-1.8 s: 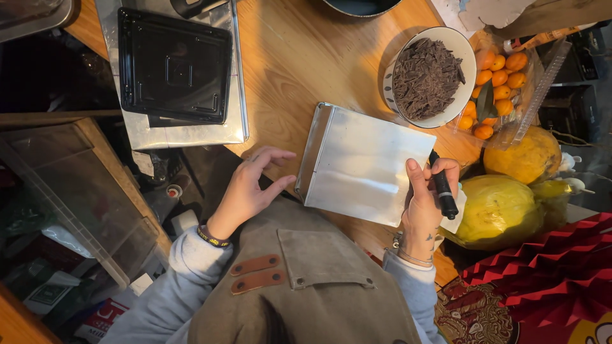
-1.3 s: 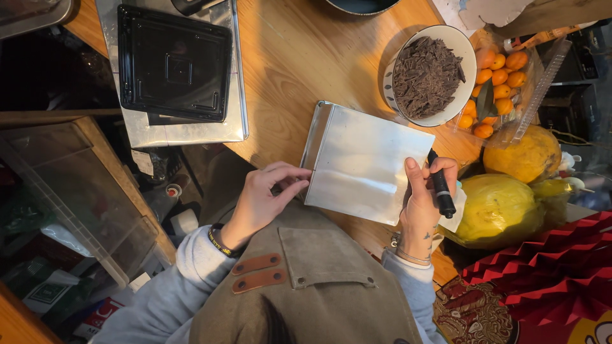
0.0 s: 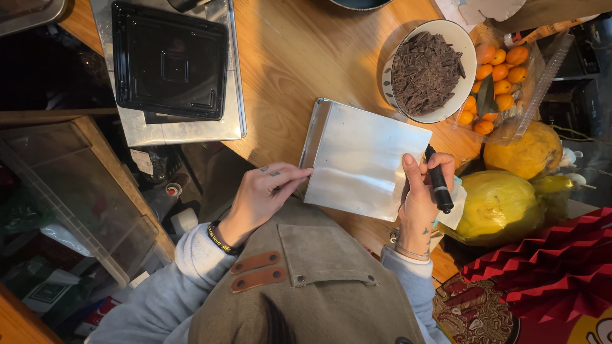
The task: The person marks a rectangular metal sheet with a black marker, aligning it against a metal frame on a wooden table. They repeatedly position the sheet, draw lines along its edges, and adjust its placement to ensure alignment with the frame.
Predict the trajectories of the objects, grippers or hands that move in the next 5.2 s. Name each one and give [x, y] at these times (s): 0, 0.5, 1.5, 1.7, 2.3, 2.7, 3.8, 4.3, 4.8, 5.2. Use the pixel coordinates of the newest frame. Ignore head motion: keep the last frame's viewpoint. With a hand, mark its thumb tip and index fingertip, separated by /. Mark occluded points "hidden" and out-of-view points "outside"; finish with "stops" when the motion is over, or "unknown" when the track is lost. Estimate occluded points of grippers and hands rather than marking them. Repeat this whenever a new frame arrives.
flat rectangular metal sheet: [366, 162] [367, 164] [369, 200] [360, 215] [348, 221] stops
black marker: [438, 180] [438, 181] [439, 221] [427, 235] [413, 238] [412, 237] [407, 245] [405, 239] [403, 236] [404, 234]
left hand: [300, 176]/[310, 175] [299, 174]/[311, 173] [304, 214]/[315, 214] [299, 232]/[308, 230] [292, 242]/[297, 238] [291, 240]/[295, 235] [301, 239]/[301, 233] stops
right hand: [409, 154]/[431, 168] [410, 157]/[432, 169] [413, 194]/[433, 210] [403, 210]/[422, 224] [390, 214]/[408, 226] [387, 213]/[407, 225] [382, 213]/[406, 232] [382, 208]/[404, 225] [380, 206]/[401, 221] [378, 203]/[405, 218]

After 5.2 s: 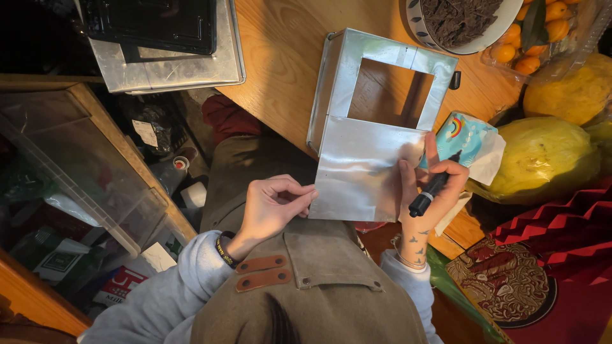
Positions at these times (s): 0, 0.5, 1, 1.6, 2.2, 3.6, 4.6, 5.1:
flat rectangular metal sheet: [367, 169] [367, 169] [368, 167] [366, 166] [368, 166] [430, 181] [469, 158] [460, 161]
black marker: [433, 186] [419, 194] [370, 190] [360, 187] [361, 187] [485, 235] [536, 217] [532, 219]
left hand: [316, 195]/[315, 188] [316, 195]/[315, 188] [317, 194]/[315, 190] [316, 194]/[314, 192] [317, 194]/[314, 191] [332, 204]/[351, 199] [362, 180]/[373, 175] [357, 179]/[366, 184]
right hand: [402, 153]/[435, 168] [392, 169]/[397, 156] [336, 171]/[338, 162] [329, 168]/[327, 161] [330, 166]/[328, 158] [468, 199]/[491, 219] [517, 174]/[546, 202] [511, 176]/[542, 203]

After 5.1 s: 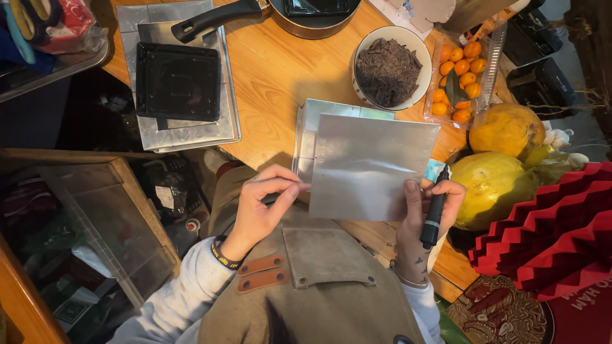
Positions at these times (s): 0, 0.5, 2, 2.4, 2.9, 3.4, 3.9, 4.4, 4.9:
flat rectangular metal sheet: [370, 168] [341, 184] [304, 288] [401, 262] [458, 195] [435, 171] [387, 161] [388, 156] [388, 154]
black marker: [435, 208] [412, 215] outside [460, 325] [529, 253] [469, 229] [393, 200] [392, 194] [391, 194]
left hand: [299, 185]/[308, 190] [286, 178]/[291, 183] [201, 261]/[203, 260] [299, 225]/[264, 204] [322, 186]/[320, 172] [292, 178]/[260, 129] [294, 171]/[265, 133] [291, 165]/[264, 130] [291, 161]/[266, 123]
right hand: [413, 177]/[438, 195] [387, 188]/[409, 201] [344, 307]/[356, 320] [446, 284]/[459, 305] [516, 216]/[532, 235] [465, 202]/[479, 200] [396, 200]/[400, 189] [397, 181]/[396, 184] [396, 182]/[395, 182]

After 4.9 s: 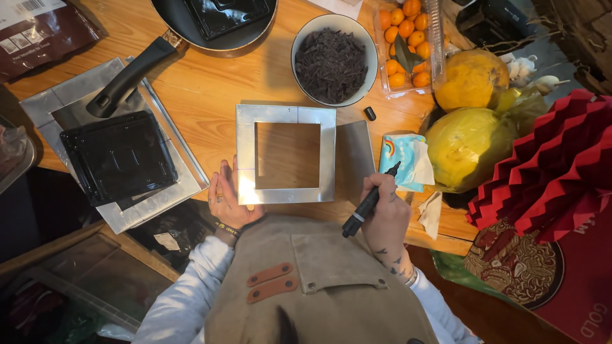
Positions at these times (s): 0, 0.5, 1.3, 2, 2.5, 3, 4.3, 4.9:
flat rectangular metal sheet: [354, 162] [371, 167] [348, 164] [348, 153] stops
black marker: [369, 203] [394, 205] [402, 205] [403, 187] [402, 186] stops
left hand: [262, 199]/[221, 172] [259, 201]/[223, 174] [247, 197]/[222, 175] [255, 195]/[228, 173] [259, 196]/[230, 172] [258, 194]/[231, 172] [265, 182]/[301, 164] [276, 184]/[311, 169]
right hand: [371, 187]/[369, 190] [393, 191]/[396, 185] [390, 172]/[402, 193] [388, 158]/[399, 176] [387, 159]/[399, 175] stops

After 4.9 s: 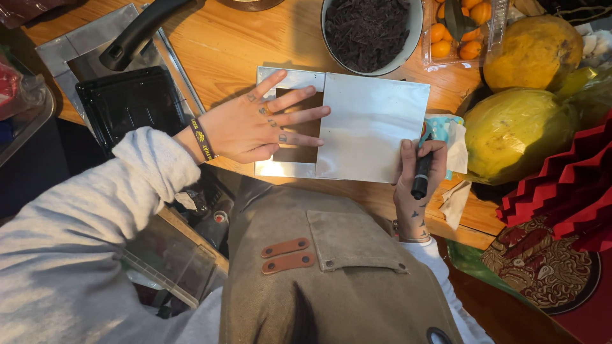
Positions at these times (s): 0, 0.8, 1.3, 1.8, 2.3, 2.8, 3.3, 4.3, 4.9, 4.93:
flat rectangular metal sheet: [371, 128] [371, 128] [371, 128] [371, 128] [369, 128] [367, 128] [366, 129] [348, 133] [317, 139] [317, 140]
black marker: [423, 168] [422, 168] [422, 168] [421, 167] [420, 169] [419, 166] [417, 168] [412, 179] [379, 183] [378, 184]
left hand: [286, 157]/[326, 143] [288, 158]/[326, 142] [285, 153]/[326, 142] [281, 186]/[303, 125] [268, 166]/[260, 134] [267, 184]/[256, 139] [267, 186]/[252, 134] [261, 190]/[238, 128] [248, 191]/[225, 124] [247, 191]/[225, 123]
right hand: [409, 142]/[421, 156] [408, 142]/[420, 156] [408, 142]/[420, 156] [409, 141]/[419, 155] [407, 143]/[418, 157] [409, 142]/[418, 156] [407, 142]/[416, 157] [393, 152]/[410, 164] [352, 160]/[371, 168] [350, 162]/[370, 169]

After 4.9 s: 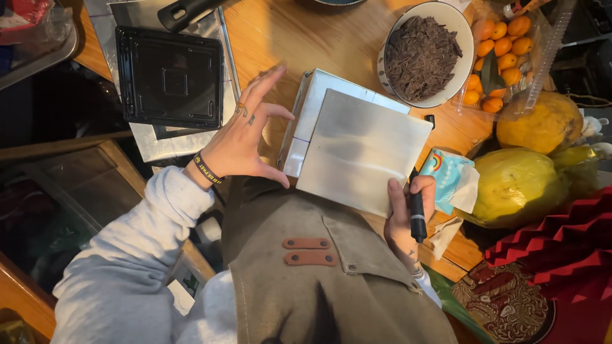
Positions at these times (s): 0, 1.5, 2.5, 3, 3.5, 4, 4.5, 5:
flat rectangular metal sheet: [363, 153] [329, 190] [326, 189] [325, 190] [325, 191] [319, 190] [325, 182] [331, 154]
black marker: [417, 208] [375, 246] [373, 241] [371, 241] [371, 242] [371, 242] [381, 240] [388, 213]
left hand: [293, 189]/[290, 117] [285, 177]/[280, 124] [280, 178]/[273, 127] [271, 150]/[265, 143] [272, 173]/[274, 177] [281, 174]/[280, 178] [281, 167]/[274, 177] [289, 135]/[284, 142]
right hand: [393, 182]/[411, 193] [356, 218]/[372, 231] [352, 215]/[368, 227] [351, 216]/[367, 228] [350, 217]/[365, 228] [350, 217]/[366, 227] [358, 215]/[375, 223] [367, 187]/[383, 199]

